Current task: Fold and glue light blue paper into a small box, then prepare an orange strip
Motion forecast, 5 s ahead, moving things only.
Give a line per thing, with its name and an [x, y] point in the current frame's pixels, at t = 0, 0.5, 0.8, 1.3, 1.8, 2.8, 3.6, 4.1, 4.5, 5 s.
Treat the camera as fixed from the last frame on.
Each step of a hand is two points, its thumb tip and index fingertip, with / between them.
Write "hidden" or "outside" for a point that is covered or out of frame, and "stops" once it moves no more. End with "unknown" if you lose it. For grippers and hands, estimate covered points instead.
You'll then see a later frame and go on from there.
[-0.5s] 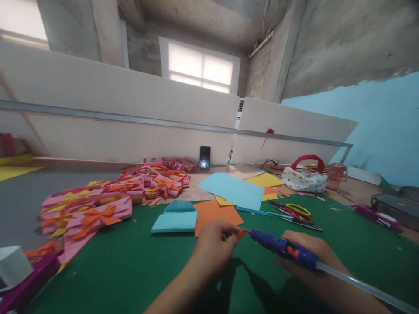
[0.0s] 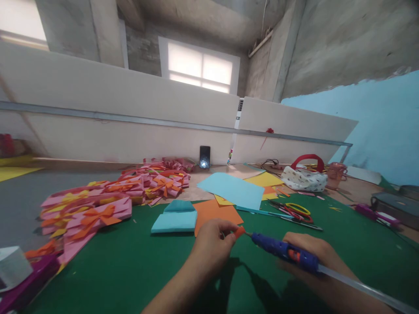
blue hot glue gun: [288, 252] [286, 251] [286, 250] [311, 248] [312, 238] stops
orange paper strip: [239, 232] [240, 232] [239, 233] [236, 226] [244, 231] [226, 221] [224, 226] [226, 233] stops
folded light blue paper box: [175, 218] [175, 218] [175, 218] [175, 218] [175, 218] [209, 215] [215, 223] [217, 227] stops
left hand: [241, 232]/[242, 234] [240, 235]/[243, 236] [245, 234]/[244, 238] [240, 229]/[237, 229] [239, 219]/[230, 222] [215, 235]/[216, 210] [217, 244]/[216, 219] [223, 243]/[221, 225] [217, 238]/[220, 224] [220, 233]/[223, 227]
right hand: [278, 262]/[290, 266] [279, 260]/[292, 266] [277, 257]/[288, 264] [296, 252]/[305, 262] [281, 231]/[270, 216] [228, 221]/[234, 229] [228, 234]/[232, 239] [229, 238]/[234, 244] [228, 234]/[232, 242] [229, 234]/[236, 240]

